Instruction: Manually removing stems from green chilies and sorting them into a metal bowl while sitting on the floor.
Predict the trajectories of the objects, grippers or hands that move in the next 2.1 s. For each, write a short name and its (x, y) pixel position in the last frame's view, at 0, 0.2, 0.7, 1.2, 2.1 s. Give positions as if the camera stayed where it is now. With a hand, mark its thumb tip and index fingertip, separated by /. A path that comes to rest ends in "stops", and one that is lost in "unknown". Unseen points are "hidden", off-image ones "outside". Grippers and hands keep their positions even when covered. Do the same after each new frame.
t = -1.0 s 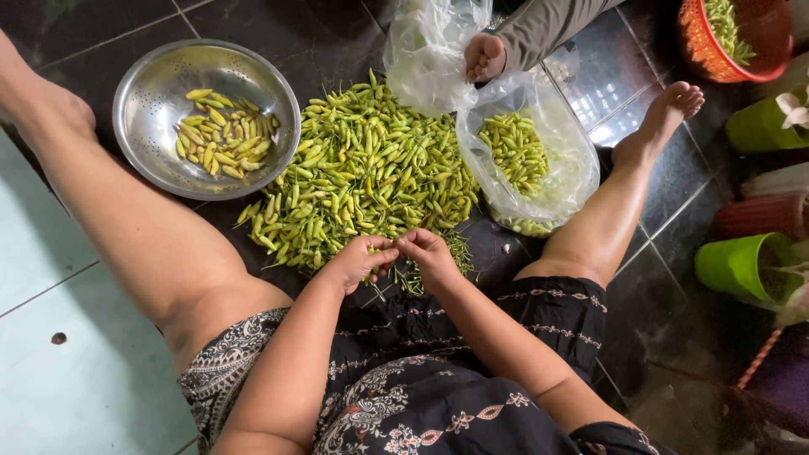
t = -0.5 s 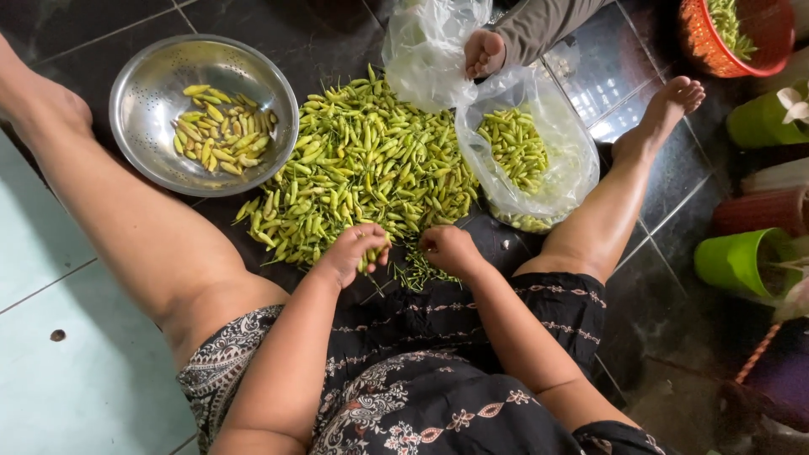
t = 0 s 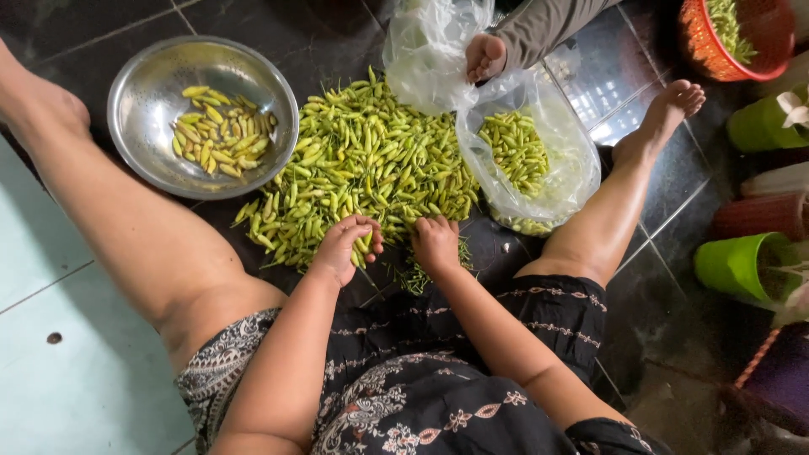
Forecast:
handful of green chilies: (362, 249) (363, 252) (366, 245) (378, 259) (370, 255)
single green chili: hidden (414, 226) (384, 240) (389, 261) hidden
left hand: (371, 227)/(375, 226) (379, 231)/(377, 229) (392, 243)/(384, 241) (401, 275)/(396, 266) (383, 249)/(387, 241)
right hand: (412, 236)/(419, 231) (419, 232)/(422, 230) (389, 246)/(393, 241) (396, 261)/(400, 256) (431, 215)/(435, 208)

